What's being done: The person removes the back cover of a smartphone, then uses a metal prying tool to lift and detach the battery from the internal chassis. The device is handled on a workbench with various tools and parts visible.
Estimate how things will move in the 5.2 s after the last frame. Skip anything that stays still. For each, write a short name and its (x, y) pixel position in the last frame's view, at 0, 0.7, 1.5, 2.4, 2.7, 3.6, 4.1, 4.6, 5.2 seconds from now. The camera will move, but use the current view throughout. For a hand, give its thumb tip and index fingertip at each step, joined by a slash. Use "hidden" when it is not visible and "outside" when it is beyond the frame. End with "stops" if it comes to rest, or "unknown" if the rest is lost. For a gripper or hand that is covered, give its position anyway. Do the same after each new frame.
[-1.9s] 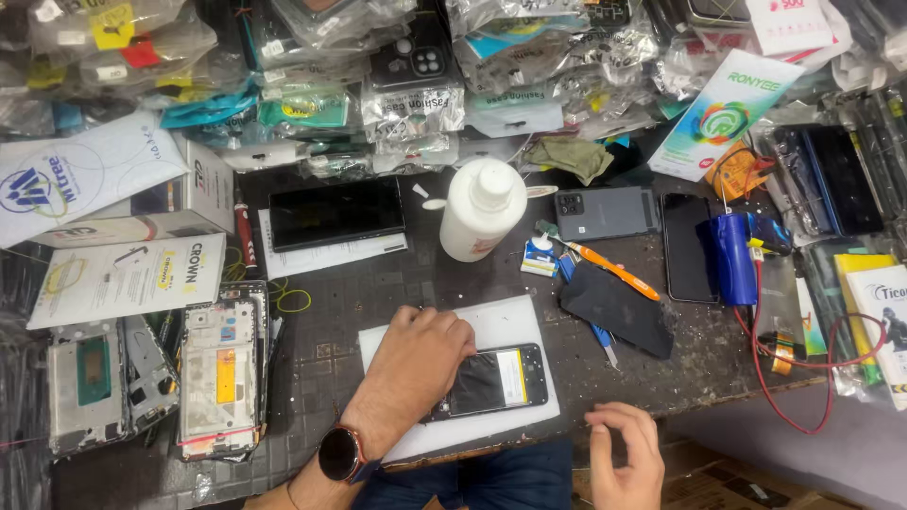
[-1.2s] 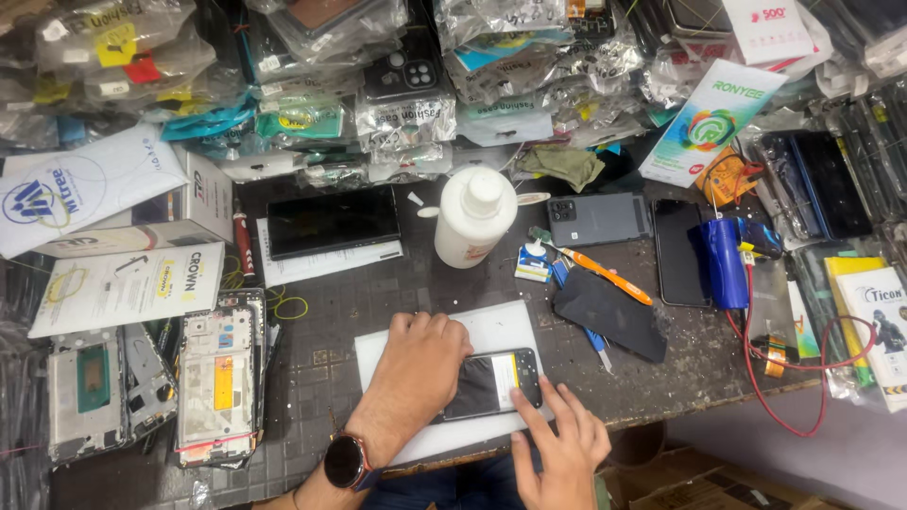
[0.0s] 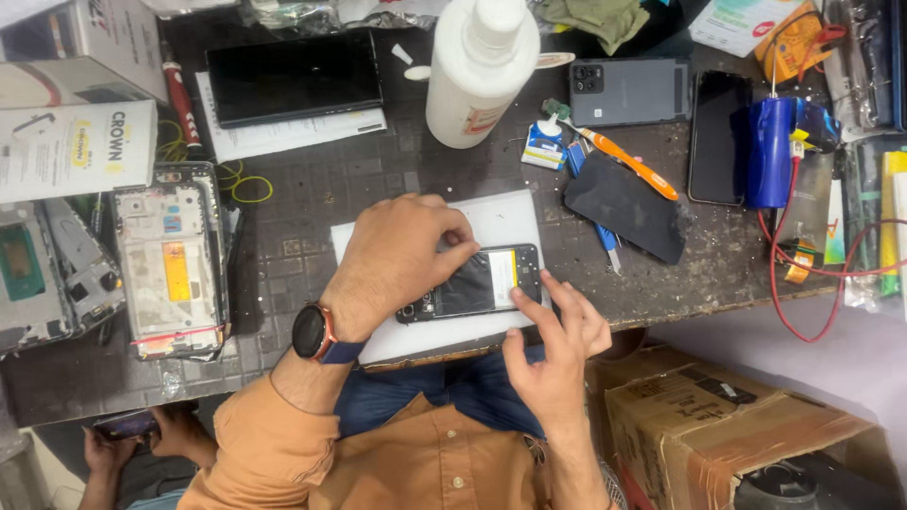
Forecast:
left hand: (474, 246)/(461, 245) (457, 242)/(448, 242) (383, 226)/(390, 228) (451, 241)/(446, 243) (446, 237)/(438, 245) (438, 271)/(429, 266) (388, 271)/(384, 270) (33, 387)/(146, 420) (432, 270)/(429, 270)
right hand: (513, 333)/(514, 296) (513, 330)/(513, 294) (513, 331)/(514, 294) (512, 326)/(513, 291) (511, 326)/(513, 291) (503, 347)/(504, 311) (493, 344)/(493, 309) (505, 356)/(509, 318) (518, 346)/(515, 311)

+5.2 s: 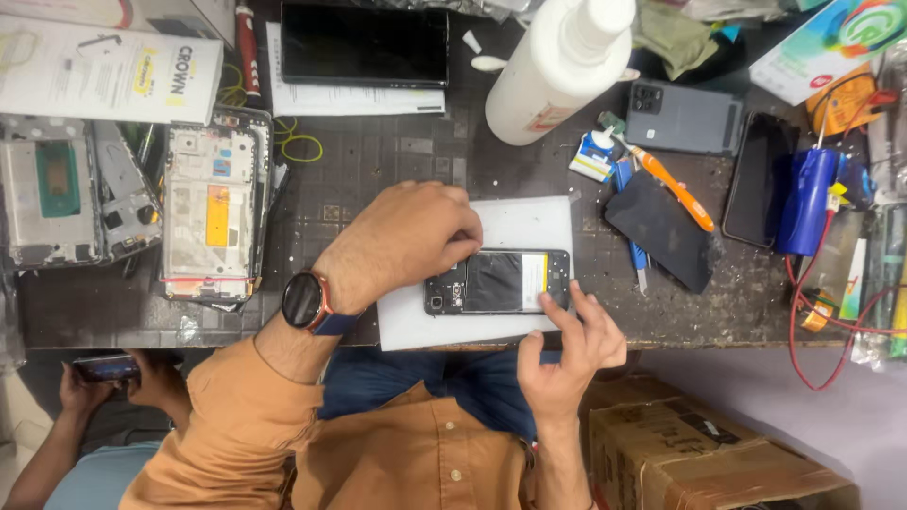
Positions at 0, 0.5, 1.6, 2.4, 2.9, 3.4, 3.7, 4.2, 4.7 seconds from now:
metal tweezers: hidden hidden hidden (649, 231) (669, 220) (722, 250) (696, 335) (614, 366) (608, 364)
black phone back cover: (659, 231) (659, 231) (659, 231) (675, 195) (683, 176) stops
left hand: (470, 244)/(465, 245) (463, 235)/(440, 247) (474, 332)/(440, 244) (473, 316)/(450, 233) (468, 315)/(454, 234) (468, 311)/(454, 234) (471, 313)/(457, 232) (523, 318)/(543, 277) (520, 316)/(542, 282)
right hand: (537, 334)/(541, 299) (541, 330)/(541, 294) (644, 282)/(660, 265) (656, 239)/(664, 242) (678, 232)/(682, 234) (718, 295)/(719, 260) (649, 326)/(657, 321) (586, 328)/(603, 332) (583, 322)/(598, 328)

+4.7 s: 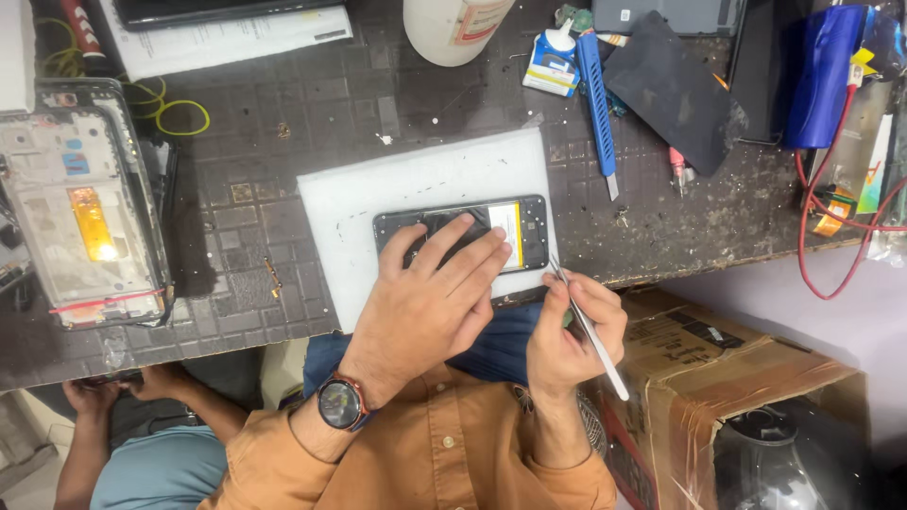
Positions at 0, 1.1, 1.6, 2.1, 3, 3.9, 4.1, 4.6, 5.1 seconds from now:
metal tweezers: (590, 329) (584, 310) (595, 322) (577, 320) (566, 316) (572, 323) (569, 318) (582, 302) (573, 242)
right hand: (559, 283)/(576, 289) (551, 253)/(566, 263) (561, 263)/(580, 271) (548, 261)/(561, 273) (546, 248)/(556, 265) (549, 254)/(556, 270) (545, 250)/(554, 267) (546, 241)/(557, 249) (559, 240)/(570, 231)

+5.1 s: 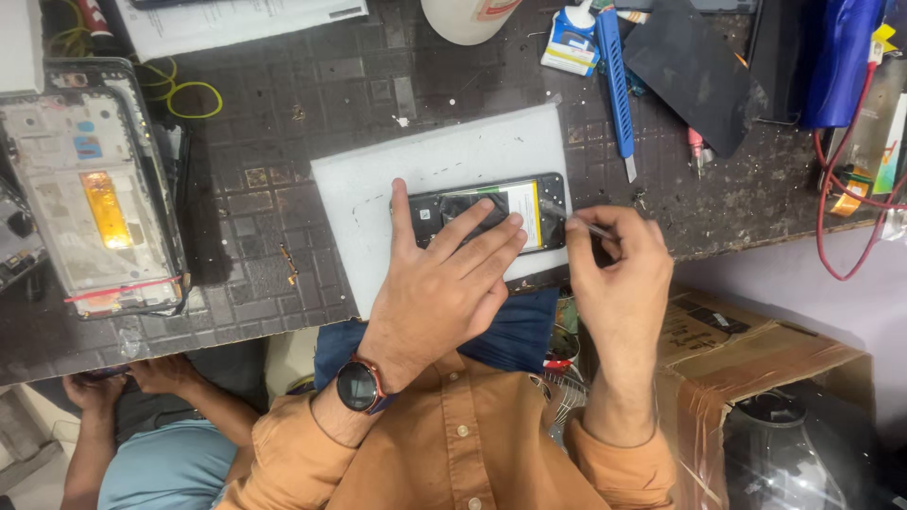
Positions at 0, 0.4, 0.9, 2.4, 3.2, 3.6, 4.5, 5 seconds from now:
metal tweezers: (590, 225) (559, 202) (599, 175) (579, 203) (786, 256) (664, 270) (566, 183) (568, 185)
left hand: (496, 274)/(515, 238) (495, 274)/(515, 237) (494, 274)/(517, 234) (498, 272)/(518, 233) (474, 277)/(484, 249) (414, 262)/(368, 192) (427, 283)/(378, 199) (428, 281)/(382, 197)
right hand: (575, 223)/(587, 214) (566, 218)/(578, 214) (607, 196)/(615, 194) (584, 224)/(598, 226) (756, 270)/(731, 254) (615, 239)/(633, 237) (520, 179)/(534, 169) (522, 176)/(534, 171)

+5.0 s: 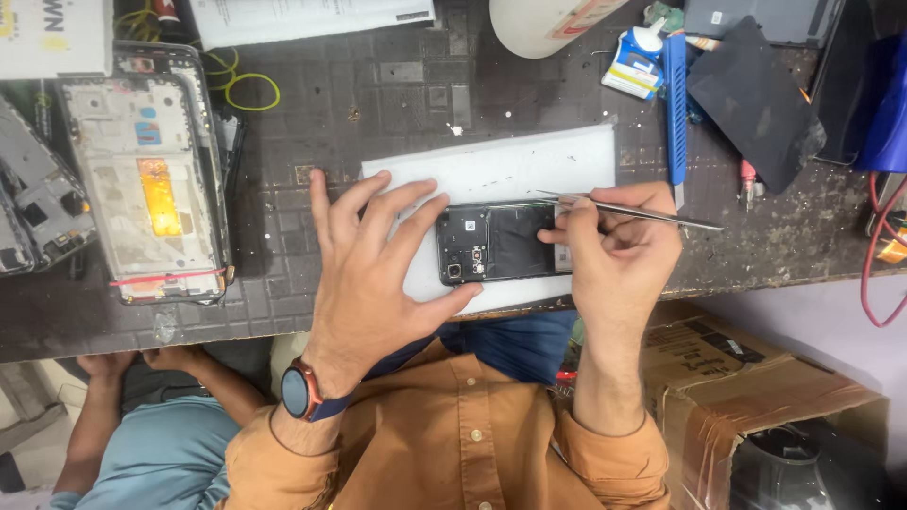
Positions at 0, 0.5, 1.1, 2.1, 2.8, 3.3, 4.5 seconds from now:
opened black smartphone with exposed battery: (520, 239) (520, 239) (520, 239) (523, 251) (495, 225) stops
metal tweezers: (631, 211) (630, 207) (656, 226) (525, 252) (572, 309) (603, 347) (572, 361)
left hand: (475, 290)/(443, 203) (476, 295)/(448, 203) (479, 290)/(446, 205) (408, 260)/(424, 196) (428, 256)/(423, 192) (439, 250)/(435, 198) (481, 271)/(452, 198)
right hand: (583, 197)/(596, 193) (575, 199)/(581, 194) (604, 207)/(608, 201) (505, 284)/(538, 239) (624, 232)/(609, 239) (569, 312)/(598, 314) (538, 322)/(562, 331)

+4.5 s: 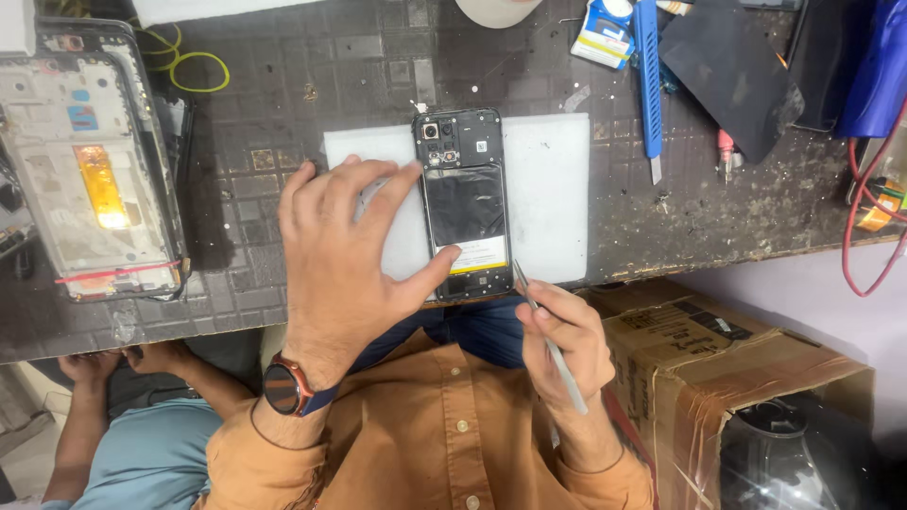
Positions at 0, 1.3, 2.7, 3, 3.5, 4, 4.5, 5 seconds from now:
metal tweezers: (551, 340) (568, 305) (559, 339) (551, 336) (557, 339) (557, 330) (556, 338) (550, 335)
left hand: (451, 251)/(414, 175) (231, 245)/(182, 224) (490, 240)/(491, 211) stops
right hand: (516, 302)/(540, 310) (530, 275)/(557, 267) (523, 279)/(536, 284) (522, 270)/(529, 281) (525, 275)/(533, 283) (524, 260)/(531, 268) (518, 271)/(529, 280) (517, 259)/(524, 267)

